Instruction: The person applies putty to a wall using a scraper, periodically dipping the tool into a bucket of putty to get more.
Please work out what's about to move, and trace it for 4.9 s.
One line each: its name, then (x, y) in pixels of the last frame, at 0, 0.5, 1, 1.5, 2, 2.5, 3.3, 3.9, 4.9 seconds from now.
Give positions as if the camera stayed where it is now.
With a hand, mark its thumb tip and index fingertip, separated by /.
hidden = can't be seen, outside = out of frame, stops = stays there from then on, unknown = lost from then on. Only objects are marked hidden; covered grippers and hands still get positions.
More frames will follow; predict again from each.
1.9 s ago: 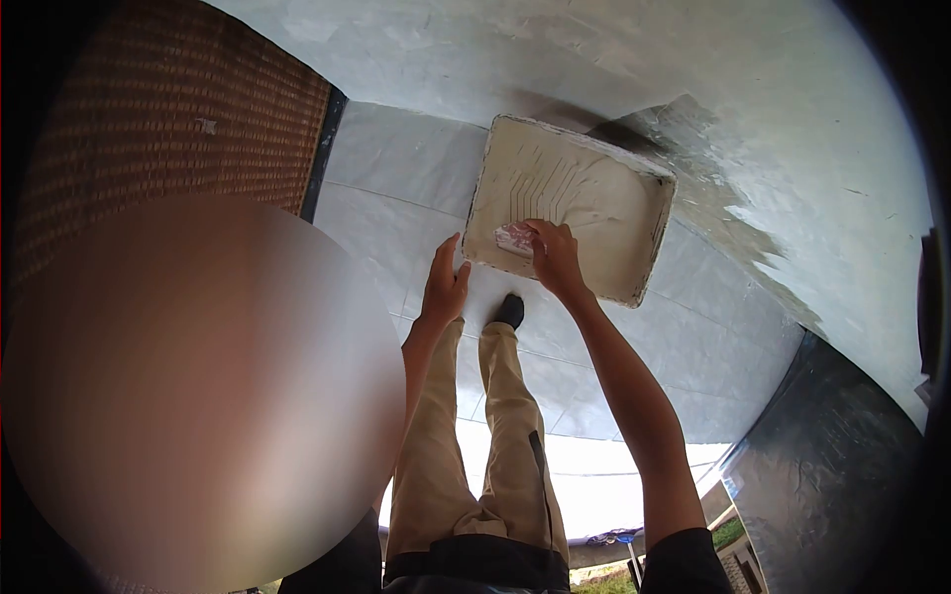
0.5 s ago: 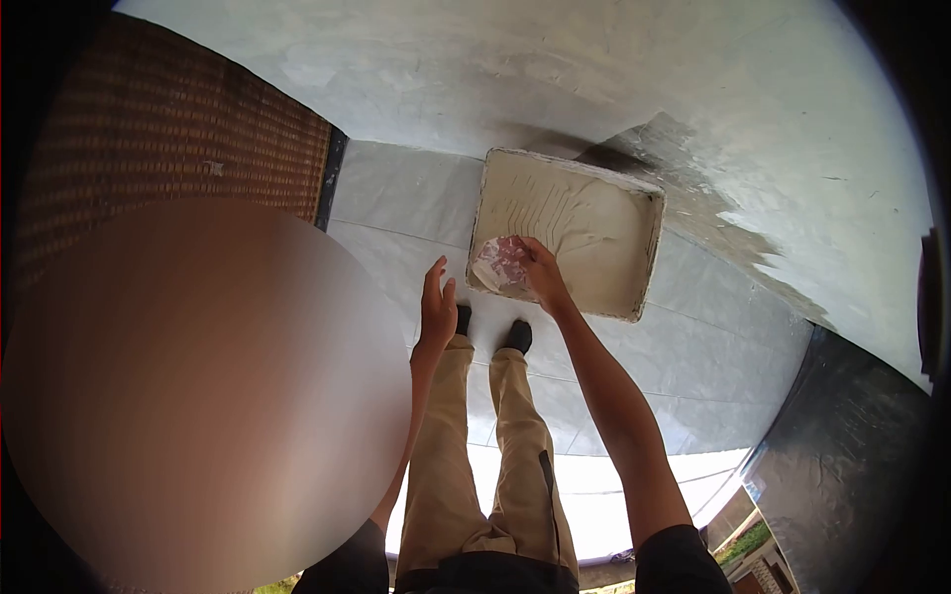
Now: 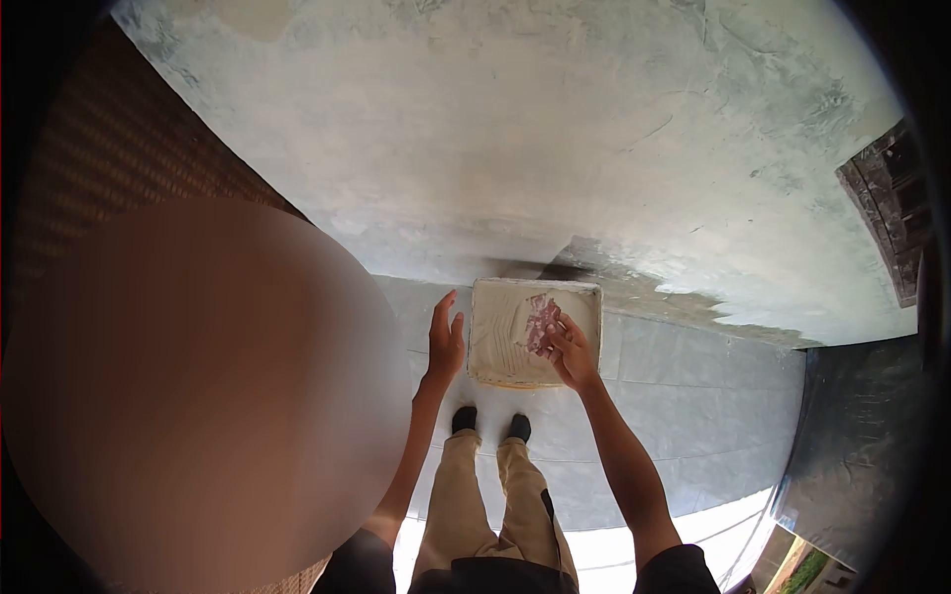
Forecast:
red putty scraper: (541, 325) (711, 235) hidden hidden hidden hidden hidden hidden hidden
left hand: (458, 316)/(455, 292) (541, 131)/(543, 72) unknown
right hand: (549, 325)/(545, 312) (727, 271)/(725, 234) unknown

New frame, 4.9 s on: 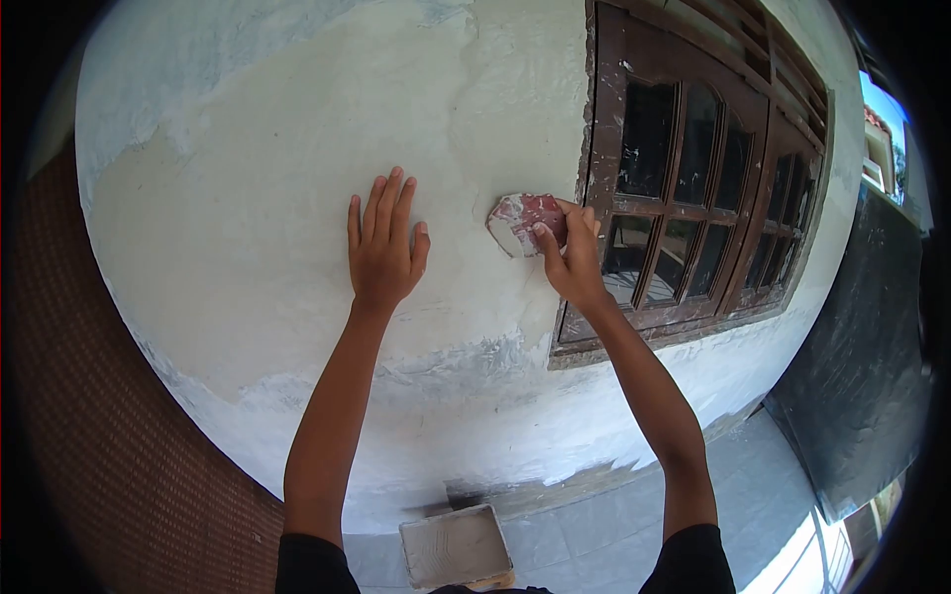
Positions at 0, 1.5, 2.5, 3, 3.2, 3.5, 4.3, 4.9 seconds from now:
red putty scraper: (526, 223) (585, 213) (566, 210) (583, 212) (529, 258) (544, 261) (607, 169) (583, 203)
right hand: (545, 227)/(554, 200) (594, 220)/(608, 198) (572, 216)/(586, 194) (584, 220)/(596, 199) (554, 251)/(561, 228) (569, 254)/(579, 230) (611, 175)/(625, 163) (585, 212)/(600, 194)

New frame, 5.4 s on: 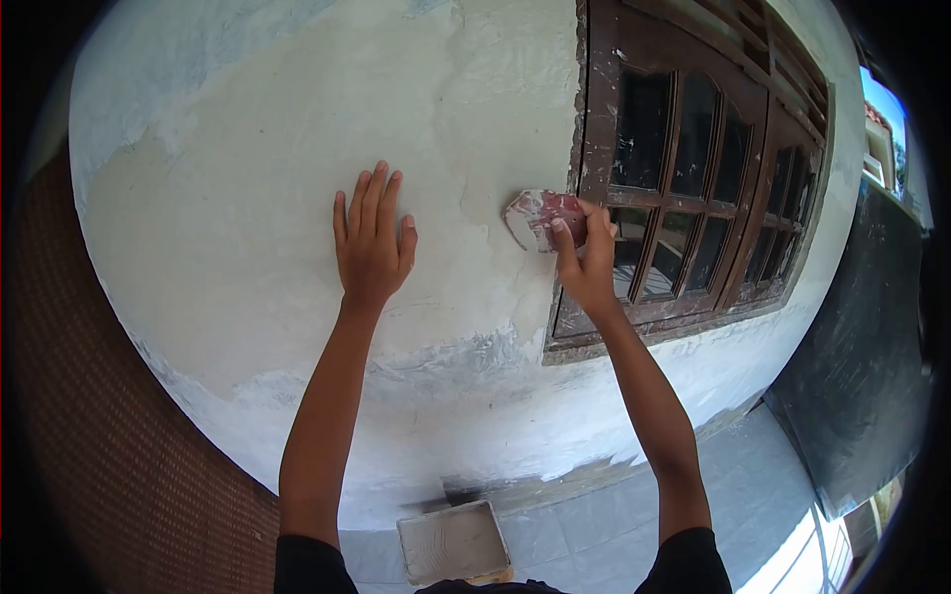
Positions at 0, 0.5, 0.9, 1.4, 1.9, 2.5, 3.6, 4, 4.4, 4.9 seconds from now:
red putty scraper: (544, 220) (542, 170) (576, 167) (526, 187) (605, 179) (613, 160) (599, 200) (611, 231) (567, 248) (549, 359)
right hand: (569, 216)/(580, 196) (557, 176)/(574, 157) (572, 174)/(589, 160) (554, 183)/(570, 162) (599, 187)/(612, 175) (605, 164)/(617, 154) (609, 204)/(619, 196) (614, 233)/(621, 225) (584, 252)/(595, 237) (561, 361)/(559, 351)

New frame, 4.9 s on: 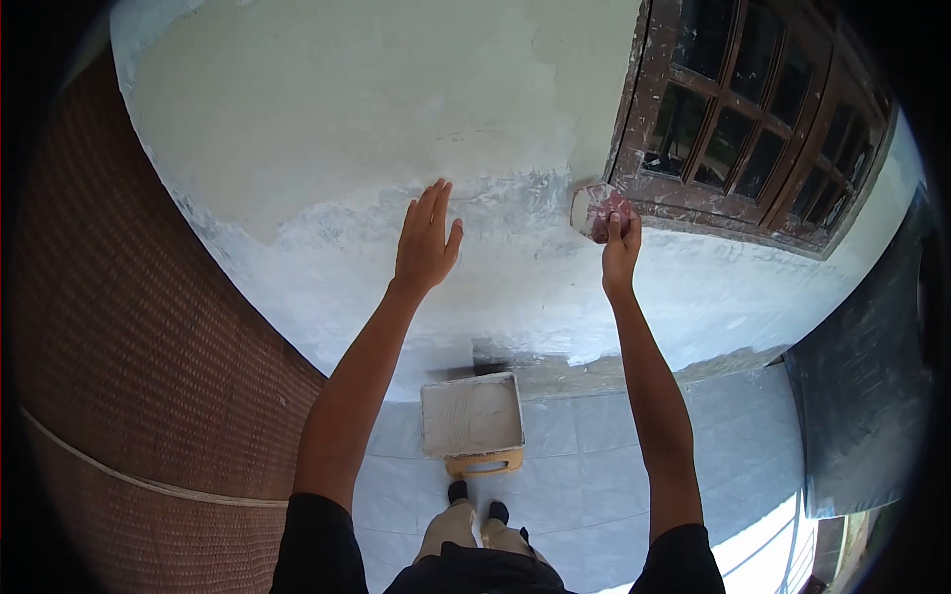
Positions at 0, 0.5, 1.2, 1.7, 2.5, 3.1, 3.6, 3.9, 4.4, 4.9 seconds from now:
red putty scraper: (600, 212) (487, 374) (466, 415) (462, 443) (461, 440) (490, 438) (506, 429) (490, 375) (533, 164) (547, 76)
right hand: (612, 216)/(611, 207) (498, 367)/(496, 361) (470, 421)/(465, 415) (471, 442)/(465, 440) (465, 436)/(459, 434) (487, 431)/(482, 431) (503, 420)/(500, 423) (496, 366)/(487, 365) (551, 182)/(545, 168) (563, 112)/(556, 77)

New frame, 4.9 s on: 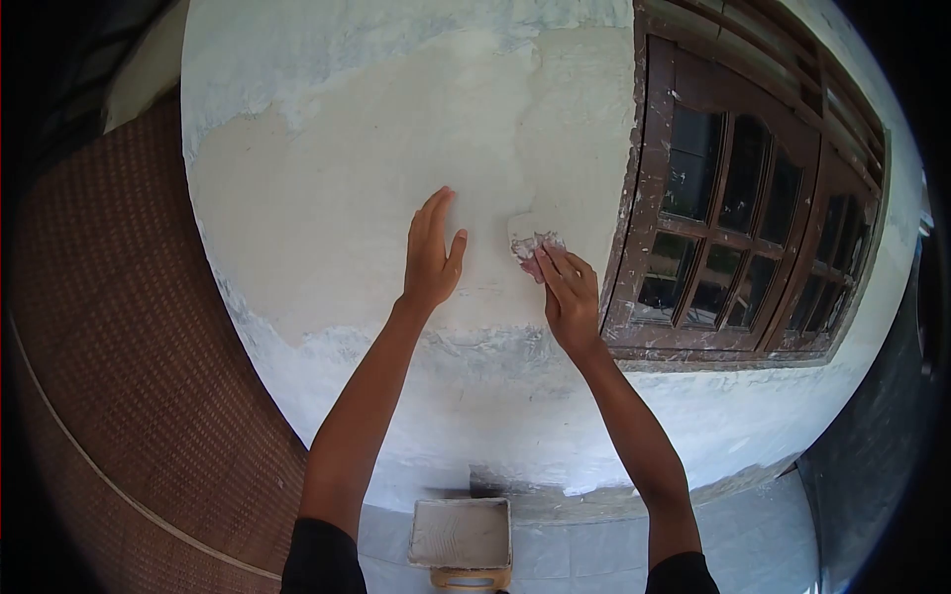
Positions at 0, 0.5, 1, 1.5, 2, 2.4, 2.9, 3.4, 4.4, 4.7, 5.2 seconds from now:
red putty scraper: (536, 247) (532, 246) (527, 255) (524, 284) (516, 295) (539, 226) (564, 216) (588, 196) (635, 186) (546, 238) (566, 236)
right hand: (550, 278)/(542, 250) (544, 274)/(530, 251) (534, 287)/(528, 270) (525, 308)/(523, 297) (536, 311)/(525, 294) (552, 231)/(558, 210) (582, 216)/(593, 200) (599, 202)/(612, 189) (626, 191)/(640, 182) (570, 236)/(580, 217) (586, 238)/(598, 222)

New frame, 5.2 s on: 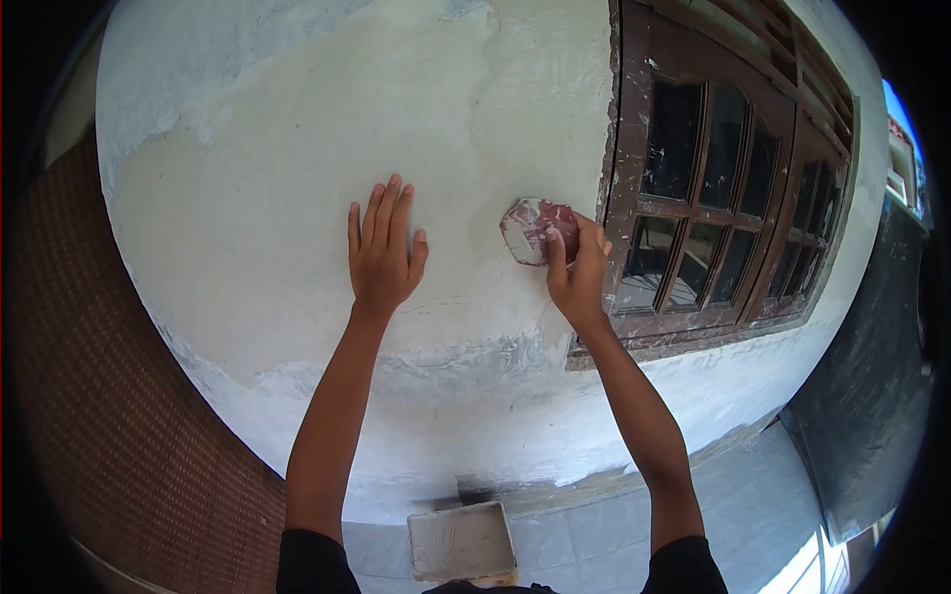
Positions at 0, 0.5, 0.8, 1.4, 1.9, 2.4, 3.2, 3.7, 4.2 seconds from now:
red putty scraper: (539, 232) (601, 219) (528, 247) (552, 241) (537, 219) (614, 199) (621, 220) (577, 216) (521, 228)
right hand: (564, 232)/(576, 211) (595, 228)/(607, 215) (554, 245)/(566, 225) (561, 249)/(574, 229) (558, 224)/(572, 204) (610, 204)/(623, 196) (622, 223)/(632, 216) (586, 223)/(596, 208) (553, 221)/(562, 202)

